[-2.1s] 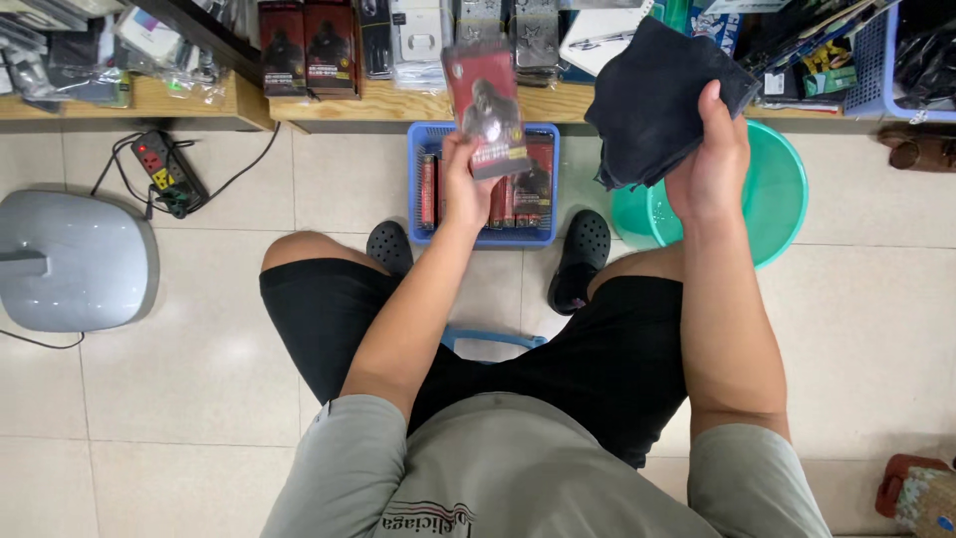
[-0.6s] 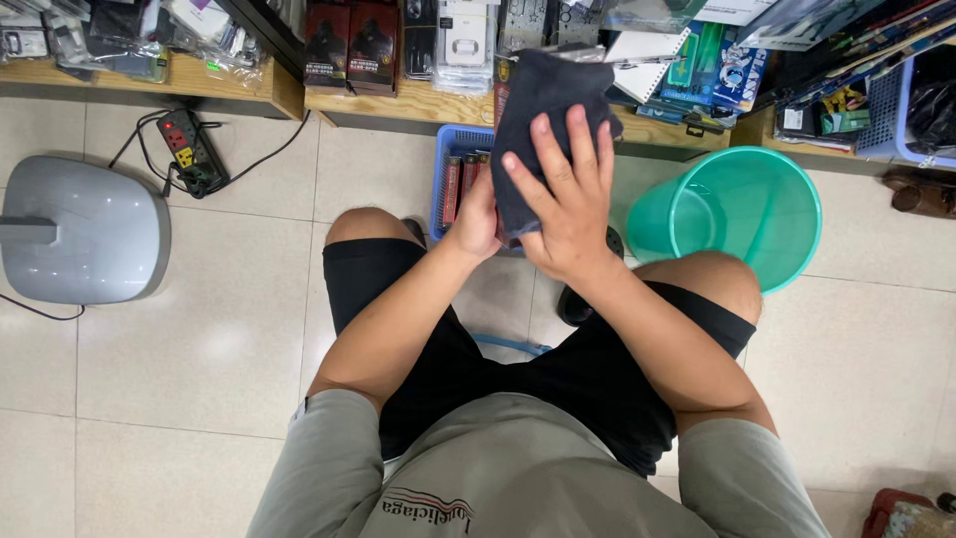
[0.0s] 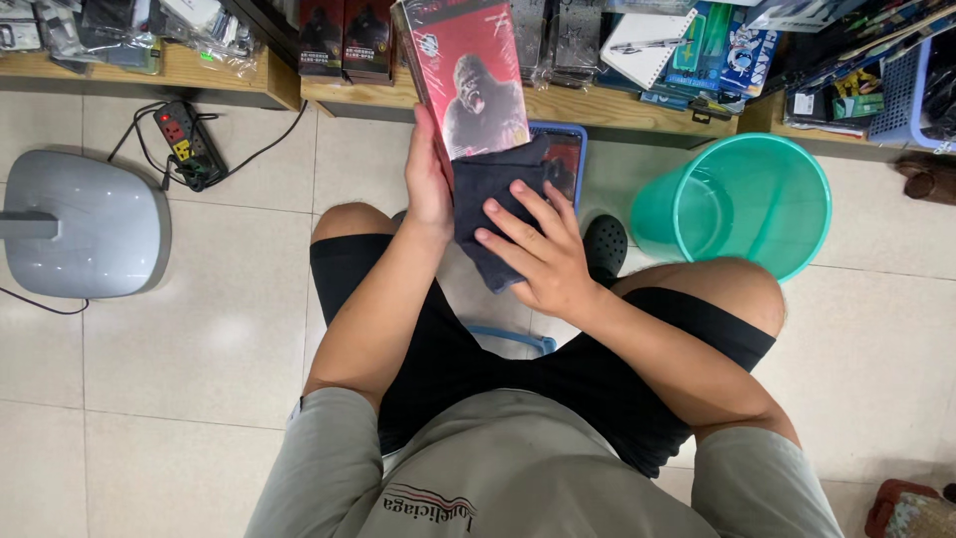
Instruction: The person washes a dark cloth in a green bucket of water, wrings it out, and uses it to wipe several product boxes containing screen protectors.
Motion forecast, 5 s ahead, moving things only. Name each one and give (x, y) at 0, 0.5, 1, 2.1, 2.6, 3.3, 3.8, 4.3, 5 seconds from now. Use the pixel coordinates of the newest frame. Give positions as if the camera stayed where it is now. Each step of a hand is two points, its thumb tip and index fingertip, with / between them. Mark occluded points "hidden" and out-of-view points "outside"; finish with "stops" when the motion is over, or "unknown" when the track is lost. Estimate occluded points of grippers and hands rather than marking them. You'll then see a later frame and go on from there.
dark cloth: (496, 206) (634, 121) (551, 135) (555, 189) (583, 126) (494, 211) (568, 130) (571, 172) (605, 155)
red screen protector box: (471, 97) (531, 147) (495, 138) (516, 145) (529, 193) (491, 125) (536, 204) (472, 118) (545, 180)
left hand: (418, 107)/(476, 82) (493, 158)/(508, 114) (465, 130)/(479, 92) (486, 117)/(470, 82) (526, 171)/(559, 142) (431, 110)/(492, 98) (515, 161)/(553, 154) (457, 127)/(462, 109) (534, 178)/(523, 135)
right hand: (498, 268)/(472, 233) (677, 136)/(668, 105) (542, 182)/(550, 131) (564, 193)/(555, 143) (569, 176)/(547, 136) (480, 253)/(454, 229) (551, 163)/(532, 119) (603, 183)/(595, 128) (605, 161)/(617, 110)

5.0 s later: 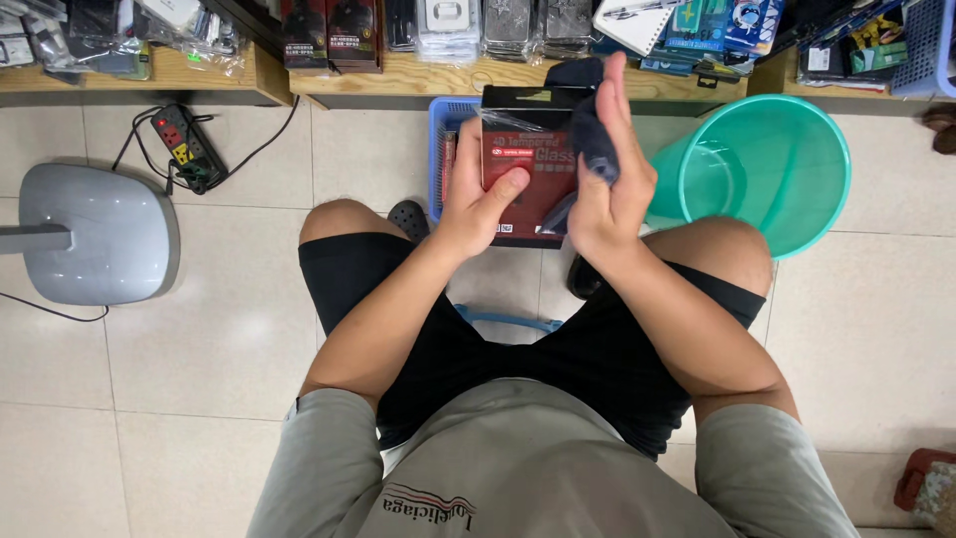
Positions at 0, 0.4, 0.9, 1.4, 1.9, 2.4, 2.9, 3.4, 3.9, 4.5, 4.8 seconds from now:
dark cloth: (587, 138) (621, 117) (557, 164) (591, 121) (522, 114) (473, 170) (544, 152) (692, 121) (689, 165) (673, 163) (676, 157)
red screen protector box: (529, 167) (528, 130) (513, 149) (455, 107) (457, 108) (437, 98) (399, 86) (428, 92) (447, 105) (462, 105) (487, 110)
left hand: (516, 166)/(504, 121) (519, 162)/(493, 120) (497, 194)/(520, 155) (432, 108)/(410, 85) (432, 100)/(438, 86) (393, 93)/(408, 81) (357, 87)/(359, 78) (387, 86)/(386, 75) (412, 90)/(407, 86) (441, 97)/(427, 83) (481, 123)/(451, 77)
right hand: (589, 144)/(597, 88) (675, 116)/(663, 76) (536, 240)/(518, 193) (634, 92)/(607, 88) (539, 141)/(527, 103) (483, 199)/(464, 173) (577, 118)/(571, 119) (733, 79)/(728, 94) (729, 139)/(720, 142) (688, 140)/(716, 129) (692, 79)/(696, 67)

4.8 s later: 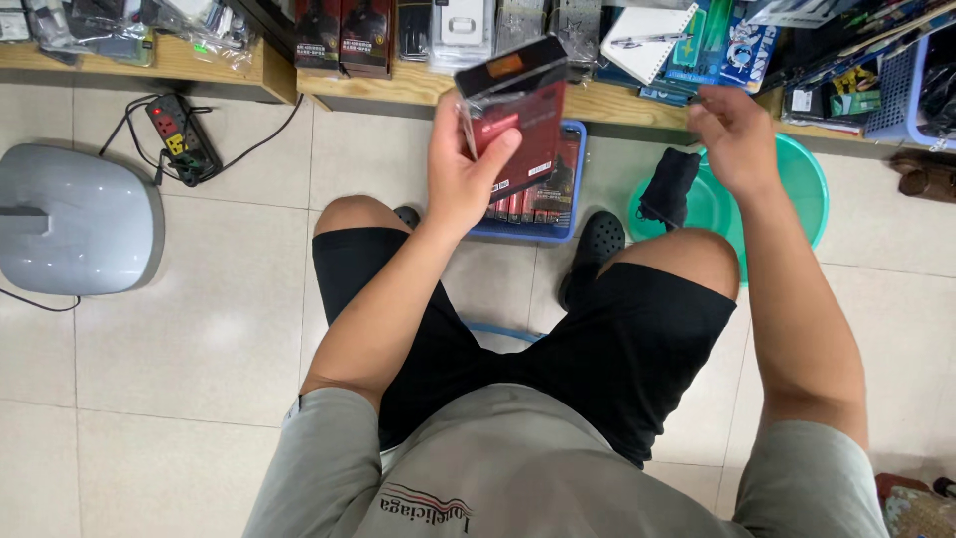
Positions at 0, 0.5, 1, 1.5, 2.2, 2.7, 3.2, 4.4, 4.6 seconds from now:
red screen protector box: (514, 120) hidden (634, 124) (614, 109) (594, 145) (594, 233) (595, 274) (436, 108) (440, 122)
left hand: (509, 131)/(481, 86) (519, 168)/(536, 143) (555, 223)/(548, 125) (537, 186)/(544, 125) (508, 197)/(547, 132) (526, 201)/(524, 129) (546, 201)/(556, 99) (509, 162)/(467, 60) (497, 165)/(497, 71)
right hand: (697, 108)/(700, 98) (549, 209)/(616, 100) (590, 263)/(625, 111) (606, 178)/(606, 132) (588, 183)/(587, 128) (605, 167)/(590, 114) (608, 128)/(614, 76) (532, 171)/(532, 157) (554, 165)/(558, 148)

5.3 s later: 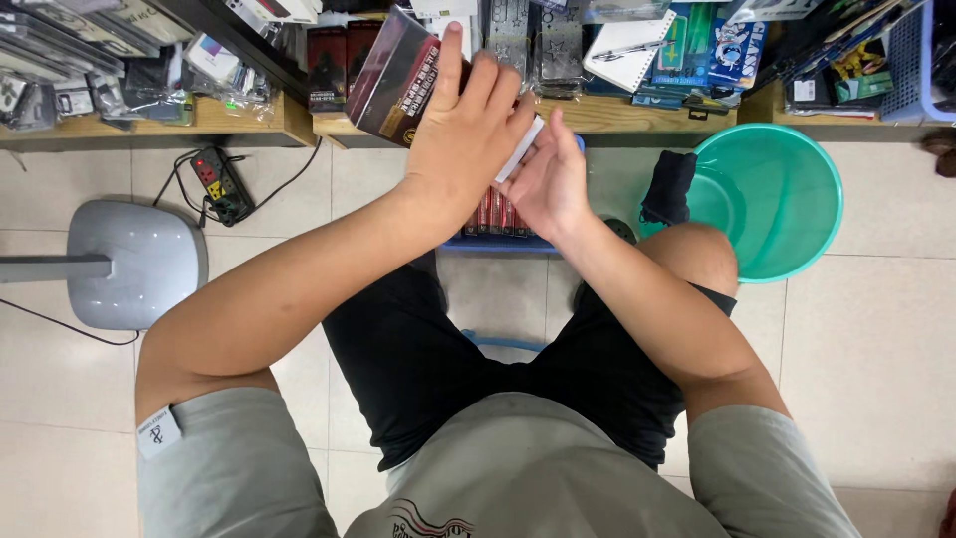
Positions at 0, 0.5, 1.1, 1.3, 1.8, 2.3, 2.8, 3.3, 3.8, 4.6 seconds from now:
red screen protector box: (426, 90) (406, 99) (471, 162) (459, 175) (463, 161) (416, 109) stops
stack of white sleeves: (518, 149) (531, 119) (612, 86) (605, 88) (587, 94) (534, 165) (500, 135) (482, 117) (494, 128) (496, 122)
left hand: (480, 127)/(512, 87) (418, 105)/(480, 54) (505, 168)/(455, 145) (491, 181)/(452, 178) (491, 196)/(451, 183) (532, 106)/(538, 152) (519, 148)/(538, 135) (495, 117)/(490, 94) (508, 137)/(500, 108) (512, 144)/(496, 108)
right hand: (569, 109)/(511, 110) (540, 120)/(552, 94) (660, 87)/(675, 65) (650, 92)/(667, 72) (623, 86)/(638, 64) (566, 142)/(569, 120) (555, 106)/(582, 43) (505, 143)/(517, 97) (512, 145)/(525, 117) (515, 156)/(533, 112)

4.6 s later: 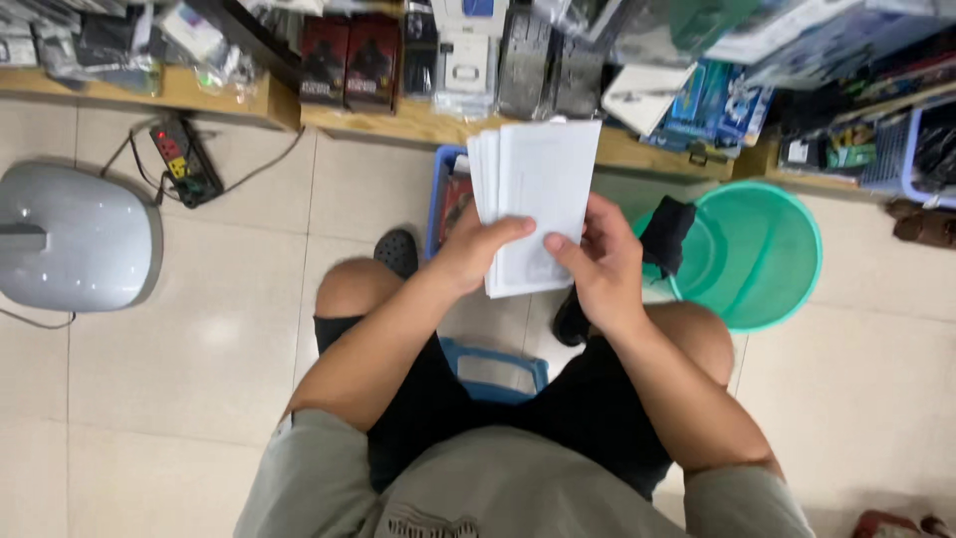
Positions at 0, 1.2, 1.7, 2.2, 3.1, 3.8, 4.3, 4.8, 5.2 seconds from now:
stack of white sleeves: (532, 206) hidden outside (492, 490) hidden (524, 388) (570, 358) (517, 232) (521, 221)
single white screen protector sleeve: hidden (564, 214) (564, 214) (577, 201) (582, 198) (585, 187) (583, 185) (639, 181) (649, 169)
left hand: (547, 235)/(531, 188) (516, 223)/(509, 184) (544, 224)/(527, 182) (532, 201)/(520, 179) (524, 186)/(531, 179) (525, 181)/(519, 156) (528, 184)/(525, 163) (503, 204)/(497, 196) (505, 220)/(492, 207)
right hand: (547, 245)/(570, 202) (570, 233)/(587, 214) (572, 229)/(587, 208) (586, 221)/(596, 204) (589, 214)/(589, 201) (600, 201)/(592, 209) (598, 199)/(589, 202) (660, 190)/(658, 193) (664, 194)/(662, 194)

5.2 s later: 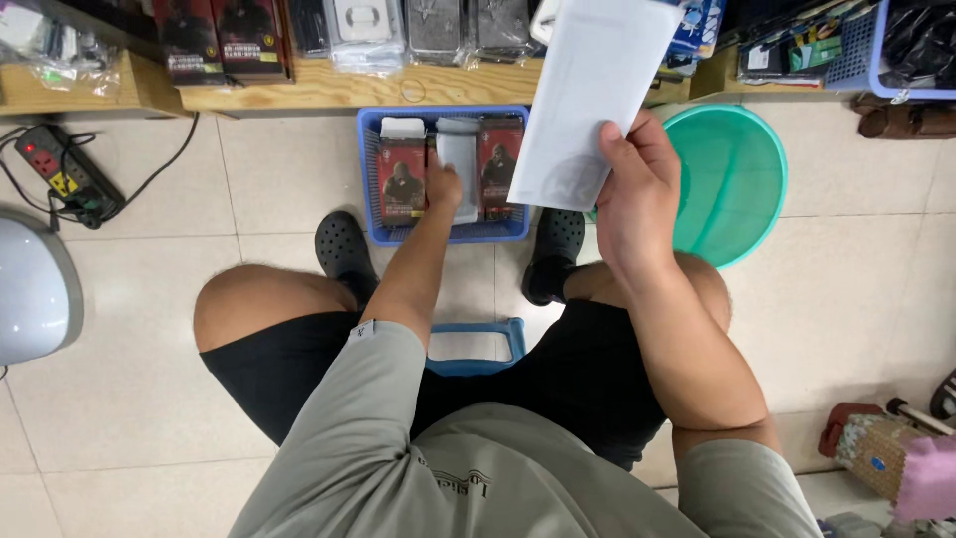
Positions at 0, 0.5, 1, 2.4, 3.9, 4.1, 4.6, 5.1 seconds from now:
stack of white sleeves: (457, 173) (438, 253) stops
single white screen protector sleeve: (589, 99) (543, 109) (439, 210) (485, 282) (545, 210) (553, 216) (566, 173) (552, 198)
left hand: (448, 162)/(431, 148) (475, 110)/(477, 113) (372, 172)/(470, 148) (439, 219)/(544, 227) (523, 295)/(518, 245) (527, 297)/(522, 249) (539, 262)/(524, 199) (517, 292)/(518, 235)
right hand: (611, 129)/(608, 128) (570, 125)/(564, 128) (474, 219)/(468, 215) (549, 194)/(452, 108) (610, 195)/(532, 112) (629, 192)/(547, 113) (672, 139)/(536, 55) (675, 152)/(530, 103)

